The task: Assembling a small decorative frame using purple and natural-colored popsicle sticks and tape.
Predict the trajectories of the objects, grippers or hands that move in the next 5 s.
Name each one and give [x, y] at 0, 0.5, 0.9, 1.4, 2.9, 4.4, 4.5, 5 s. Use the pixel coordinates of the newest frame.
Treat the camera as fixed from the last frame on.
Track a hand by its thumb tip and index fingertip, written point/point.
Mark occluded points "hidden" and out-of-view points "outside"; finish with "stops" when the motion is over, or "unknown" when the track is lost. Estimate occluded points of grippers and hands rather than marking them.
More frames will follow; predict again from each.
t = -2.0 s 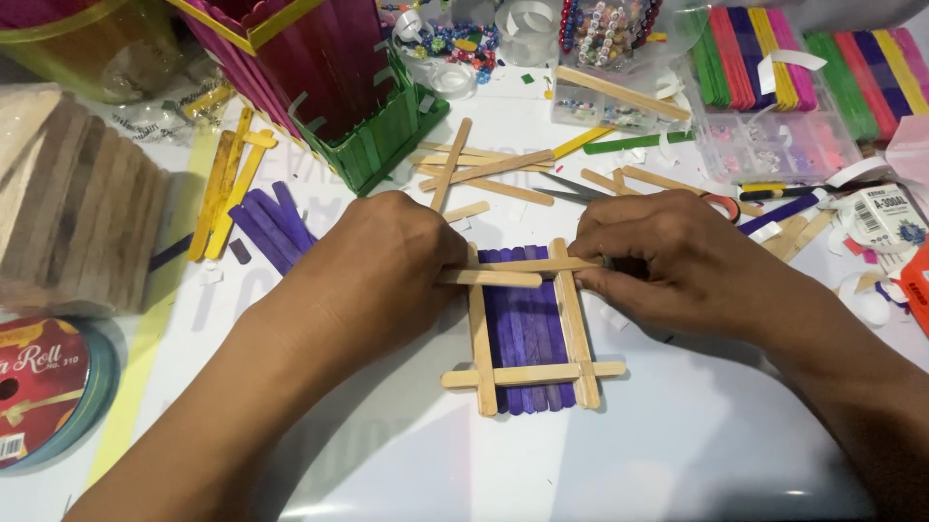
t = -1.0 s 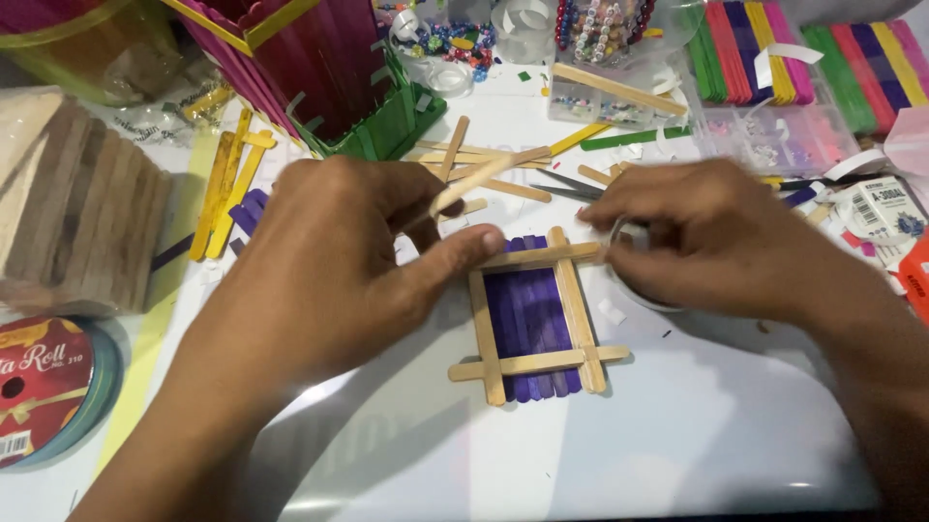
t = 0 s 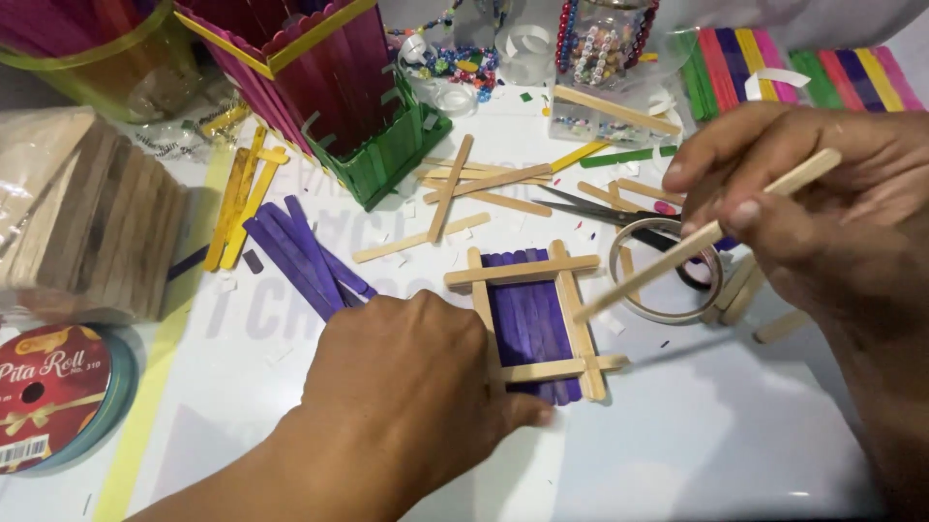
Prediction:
purple and natural popsicle stick frame: [533, 325] [511, 326] [513, 329] [534, 313] [526, 304] [512, 292] stops
natural wooden popsicle stick: [707, 235] [721, 183] [722, 193] [603, 347] [514, 339] [510, 329] stops
natural wooden popsicle stick: [523, 270] [538, 284] [542, 289] [546, 236] [538, 252] [516, 239] stops
left hand: [557, 411]/[449, 380] [391, 341]/[386, 342] [392, 330]/[395, 346] [468, 295]/[455, 273] [447, 346]/[436, 334] [431, 312]/[440, 310] [436, 323]/[439, 321] [435, 319]/[403, 333]
right hand: [727, 207]/[719, 209] [759, 154]/[745, 156] [714, 198]/[718, 179] [572, 309]/[566, 298] [533, 340]/[586, 361] [533, 331]/[545, 335] [535, 331]/[550, 334] [536, 327]/[563, 342]

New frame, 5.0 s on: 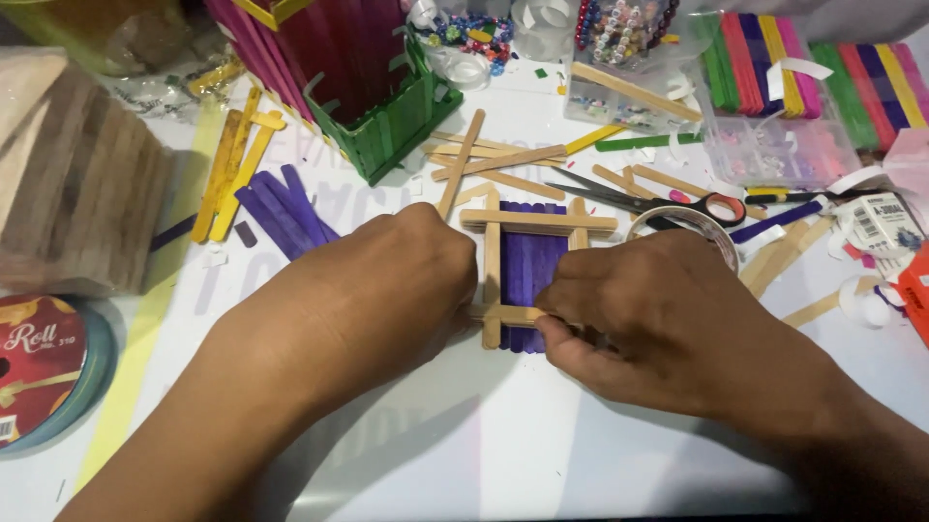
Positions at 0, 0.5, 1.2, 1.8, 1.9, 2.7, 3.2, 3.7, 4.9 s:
purple and natural popsicle stick frame: [531, 276] [541, 274] [540, 272] [538, 271] [537, 271] [535, 274] [537, 272] [621, 113] [645, 151]
natural wooden popsicle stick: [528, 316] [551, 315] [551, 313] [550, 312] [548, 312] [549, 314] [551, 311] [627, 210] [631, 247]
natural wooden popsicle stick: [539, 220] [542, 216] [541, 215] [539, 214] [538, 216] [535, 218] [535, 215] [644, 40] [668, 84]
left hand: [446, 302]/[412, 316] [449, 306]/[421, 324] [451, 311]/[413, 332] [447, 313]/[414, 328] [454, 324]/[413, 334] [452, 318]/[427, 329] [445, 313]/[431, 324] [535, 274]/[530, 194] [616, 262]/[608, 253]
right hand: [555, 313]/[582, 330] [648, 350]/[635, 320] [624, 322]/[614, 321] [646, 350]/[629, 316] [675, 310]/[649, 249] [629, 241]/[619, 231] [610, 335]/[594, 314] [723, 185]/[725, 191] [690, 258]/[647, 233]

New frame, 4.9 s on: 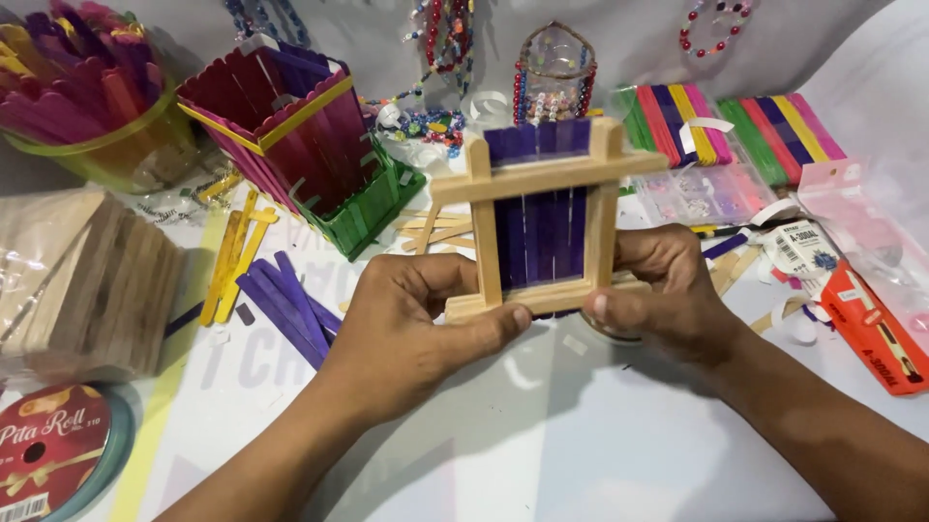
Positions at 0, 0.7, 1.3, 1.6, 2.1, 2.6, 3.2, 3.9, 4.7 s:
purple and natural popsicle stick frame: [543, 225] [521, 258] [557, 323] [523, 246] [532, 270] [541, 270] [528, 335] [528, 327] [523, 340]
natural wooden popsicle stick: [544, 300] [538, 305] [635, 328] [572, 220] [584, 243] [596, 249] [575, 303] [582, 296] [577, 308]
natural wooden popsicle stick: [549, 175] [494, 192] [484, 315] [451, 242] [478, 278] [479, 291] [469, 376] [489, 382] [479, 386]
left hand: [526, 315]/[525, 307] [494, 262]/[471, 289] [494, 329]/[501, 282] [447, 262]/[449, 219] [482, 282]/[482, 255] [488, 308]/[494, 283] [464, 428]/[496, 393] [473, 423]/[503, 410] [475, 443]/[510, 421]
right hand: [592, 304]/[564, 286] [601, 272]/[584, 303] [619, 266]/[592, 325] [623, 294]/[621, 177] [593, 275]/[592, 233] [604, 295]/[598, 251] [592, 321]/[581, 286] [596, 312]/[599, 277] [584, 328]/[586, 289]

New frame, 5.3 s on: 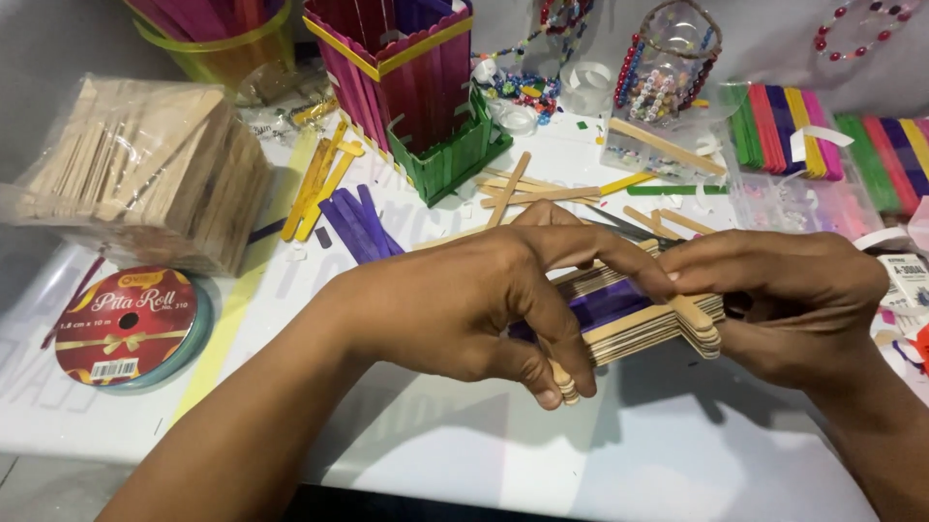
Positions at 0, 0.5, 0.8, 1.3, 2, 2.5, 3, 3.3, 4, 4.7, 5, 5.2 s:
purple and natural popsicle stick frame: [613, 307] [659, 244] [668, 241] [659, 242] [671, 242] [674, 248] [690, 231] [694, 219] [665, 235] [677, 242] stops
natural wooden popsicle stick: [675, 294] [731, 224] [740, 222] [736, 221] [743, 230] [741, 226] hidden hidden hidden hidden hidden hidden
natural wooden popsicle stick: [555, 365] [595, 241] [591, 228] [582, 204] [603, 241] [623, 270] hidden hidden hidden hidden hidden hidden
left hand: [568, 408]/[592, 397] [617, 314]/[628, 190] [624, 302]/[655, 249] [624, 297]/[638, 260] [609, 270]/[638, 238] [625, 291]/[634, 232] [621, 233]/[615, 204] [603, 243]/[587, 233] [626, 267]/[618, 156] [624, 207]/[637, 210] [622, 221]/[577, 229] [621, 212]/[561, 250]
right hand: [676, 309]/[675, 272] [727, 272]/[752, 229] [728, 274]/[751, 235] [714, 265]/[748, 234] [716, 283]/[756, 238] [720, 280]/[756, 234] [715, 265]/[745, 217] [713, 251]/[757, 208] [707, 270]/[744, 218] [698, 296]/[764, 250] [692, 299]/[753, 252] [694, 292]/[759, 250]

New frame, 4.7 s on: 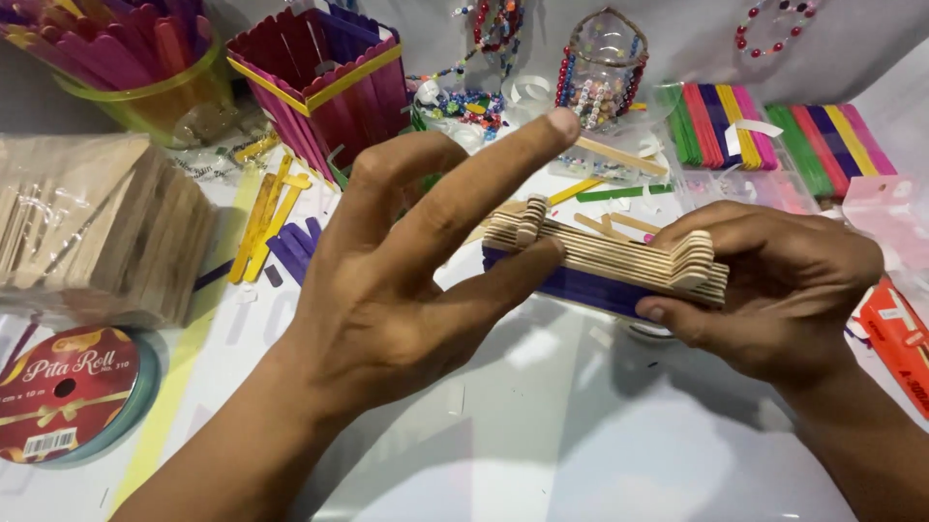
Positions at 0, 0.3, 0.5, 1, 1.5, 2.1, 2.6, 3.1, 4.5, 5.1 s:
purple and natural popsicle stick frame: [605, 261] [603, 266] [606, 264] [612, 243] [609, 245] [591, 246] [590, 262] [584, 255] [566, 271] [581, 268]
left hand: [532, 241]/[544, 243] [526, 258]/[489, 266] [520, 250]/[473, 290] [530, 271]/[519, 246] [477, 221]/[453, 224] [448, 218]/[478, 150] [506, 235]/[512, 217] [481, 222]/[479, 142] [534, 279]/[541, 226] [440, 161]/[503, 247]
right hand: [643, 306]/[698, 256] [636, 311]/[687, 260] [637, 302]/[693, 257] [672, 240]/[657, 208] [684, 229]/[664, 202] [652, 239]/[653, 219] [631, 274]/[656, 240] [647, 253]/[657, 239] [649, 291]/[620, 240] [687, 324]/[671, 263]

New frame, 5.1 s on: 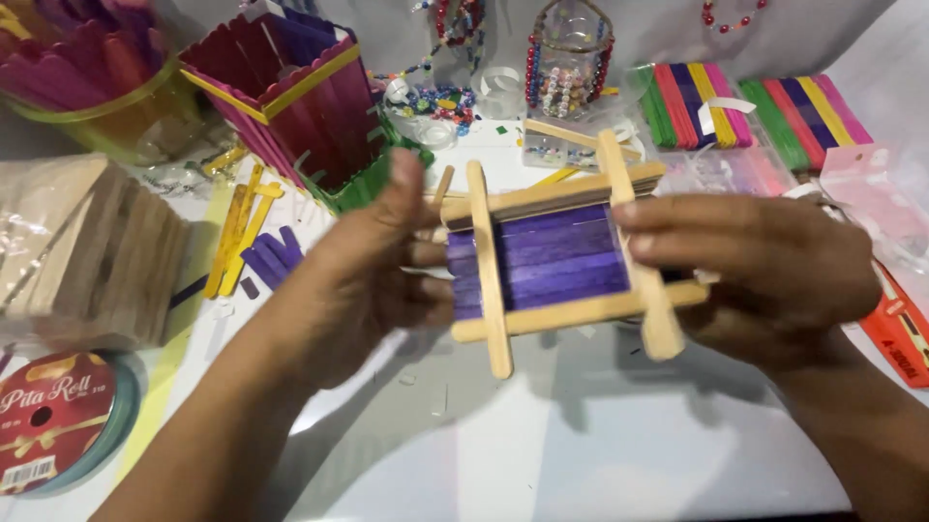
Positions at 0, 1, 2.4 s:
purple and natural popsicle stick frame: [552, 261] [536, 225] [523, 188]
natural wooden popsicle stick: [634, 244] [610, 217] [586, 163]
natural wooden popsicle stick: [489, 270] [477, 219] [461, 205]
left hand: [400, 163]/[477, 245] [478, 240]/[479, 190] [458, 277]/[423, 160]
right hand: [657, 312]/[640, 250] [639, 228]/[604, 177] [630, 238]/[618, 173]

